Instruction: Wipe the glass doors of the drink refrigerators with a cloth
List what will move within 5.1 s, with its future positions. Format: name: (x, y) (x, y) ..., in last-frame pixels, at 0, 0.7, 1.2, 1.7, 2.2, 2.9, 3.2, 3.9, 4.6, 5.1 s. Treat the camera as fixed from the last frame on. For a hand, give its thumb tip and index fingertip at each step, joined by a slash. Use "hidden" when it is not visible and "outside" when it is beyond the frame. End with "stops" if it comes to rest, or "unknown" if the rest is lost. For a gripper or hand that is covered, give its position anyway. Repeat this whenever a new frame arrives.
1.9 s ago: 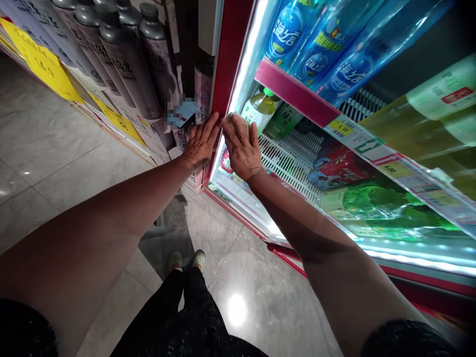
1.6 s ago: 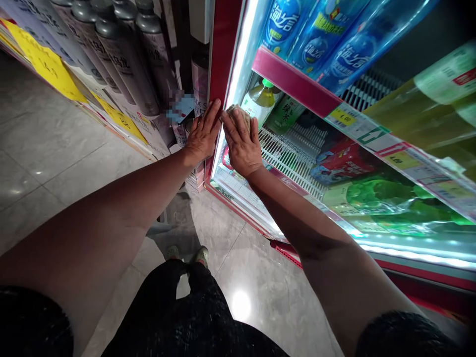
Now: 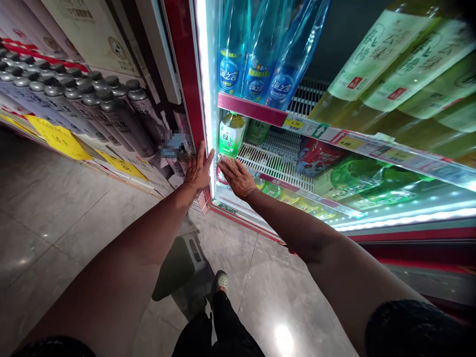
beige cleaning cloth: (227, 163) (214, 161) (211, 166) (216, 167) (223, 168) (240, 168) (249, 178) (255, 179) (254, 180) (277, 185)
left hand: (206, 172)/(212, 150) (200, 181)/(204, 163) (201, 180)/(205, 162) (204, 177)/(205, 161) (210, 169)/(206, 149) (218, 186)/(213, 160) (224, 186)/(213, 161) stops
right hand: (229, 176)/(215, 165) (214, 172)/(201, 160) (213, 177)/(199, 167) (219, 179)/(204, 167) (225, 179)/(211, 169) (241, 184)/(230, 172) (251, 192)/(241, 181) (256, 192)/(245, 182) (254, 194)/(245, 183) (274, 199)/(266, 188)

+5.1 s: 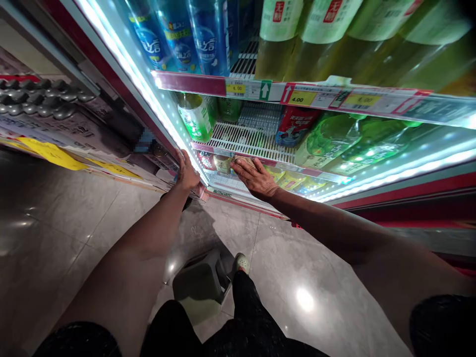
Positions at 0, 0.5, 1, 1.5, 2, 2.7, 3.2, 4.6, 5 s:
beige cleaning cloth: (243, 163) (267, 167) (261, 167) (264, 173) (262, 173) (232, 159) (203, 151) (256, 167) (265, 171)
left hand: (198, 173)/(183, 150) (210, 174)/(193, 152) (221, 177)/(213, 156) (223, 178)/(214, 166) (224, 173)/(219, 169) (224, 174)/(221, 163) (193, 164)/(186, 150) (220, 169)/(223, 161) (221, 168)/(219, 163)
right hand: (245, 178)/(230, 169) (264, 182)/(253, 171) (248, 177)/(241, 167) (248, 181)/(247, 174) (252, 179)/(248, 173) (229, 170)/(221, 160) (208, 164)/(195, 155) (254, 174)/(244, 165) (260, 177)/(254, 169)

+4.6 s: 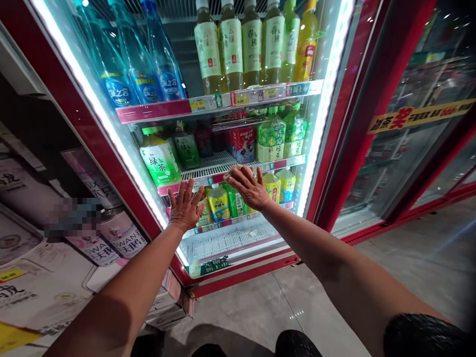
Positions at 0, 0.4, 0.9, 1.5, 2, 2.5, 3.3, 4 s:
beige cleaning cloth: (239, 176) (249, 179) (259, 172) (280, 159) (299, 150) (314, 145) (325, 156) (317, 162)
right hand: (240, 188)/(227, 179) (247, 192)/(238, 180) (255, 185)/(251, 173) (269, 173)/(274, 157) (288, 161)/(301, 144) (303, 152)/(316, 138) (324, 154)/(338, 147) (308, 167)/(323, 157)

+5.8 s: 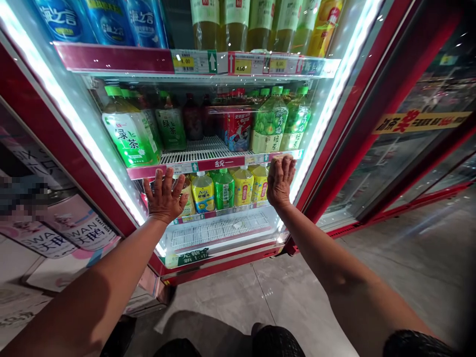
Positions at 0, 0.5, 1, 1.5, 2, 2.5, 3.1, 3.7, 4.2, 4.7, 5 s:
beige cleaning cloth: (282, 163) (262, 167) (255, 169) (237, 174) (223, 178) (205, 184) (190, 177) (142, 175) (122, 175) (124, 186) (130, 199)
left hand: (187, 194)/(182, 176) (188, 194)/(184, 175) (188, 194)/(185, 176) (188, 194)/(186, 176) (189, 194)/(187, 175) (186, 195)/(183, 174) (184, 212)/(161, 183) (132, 210)/(101, 176) (126, 211)/(104, 178) (95, 209)/(94, 179) (99, 205)/(100, 179)
right hand: (270, 179)/(279, 163) (253, 183)/(251, 167) (246, 185)/(242, 170) (233, 187)/(224, 176) (221, 192)/(209, 182) (208, 196)/(191, 191) (190, 192)/(171, 185) (159, 190)/(124, 183) (139, 194)/(100, 184) (136, 203)/(97, 198) (127, 214)/(102, 216)

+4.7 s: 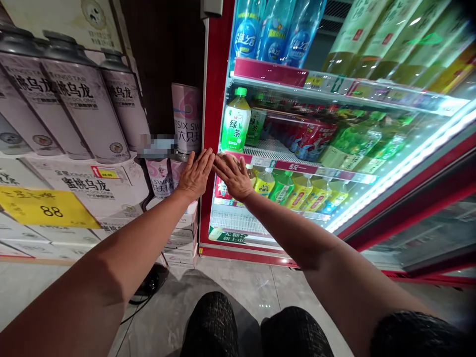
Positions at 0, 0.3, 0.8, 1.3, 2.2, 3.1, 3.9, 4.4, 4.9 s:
beige cleaning cloth: (227, 163) (223, 174) (223, 181) (228, 182) (244, 180) (263, 178) (280, 173) (293, 178) (305, 177)
left hand: (206, 173)/(216, 153) (210, 172)/(217, 153) (216, 178)/(217, 157) (225, 176)/(224, 152) (234, 181)/(224, 153) stops
right hand: (227, 178)/(211, 166) (218, 184)/(204, 180) (218, 191)/(205, 187) (221, 191)/(209, 188) (246, 191)/(232, 183) (261, 191)/(251, 181) (277, 187)/(271, 174) (287, 191)/(285, 179) (298, 191)/(300, 179)

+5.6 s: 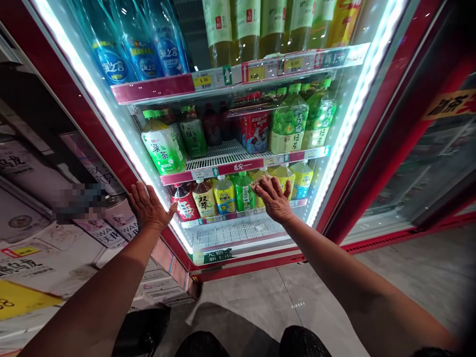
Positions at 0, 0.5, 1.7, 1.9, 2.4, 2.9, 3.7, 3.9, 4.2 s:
beige cleaning cloth: (265, 184) (284, 179) (334, 172) (342, 153) (346, 165) (338, 185) (324, 173) (324, 186) (320, 189)
right hand: (265, 196)/(255, 186) (277, 192)/(275, 179) (317, 181)/(334, 165) (327, 162)/(346, 147) (341, 166)/(360, 160) (337, 182)/(354, 180) (313, 178)/(331, 167) (315, 189)/(332, 181) (314, 186)/(333, 181)

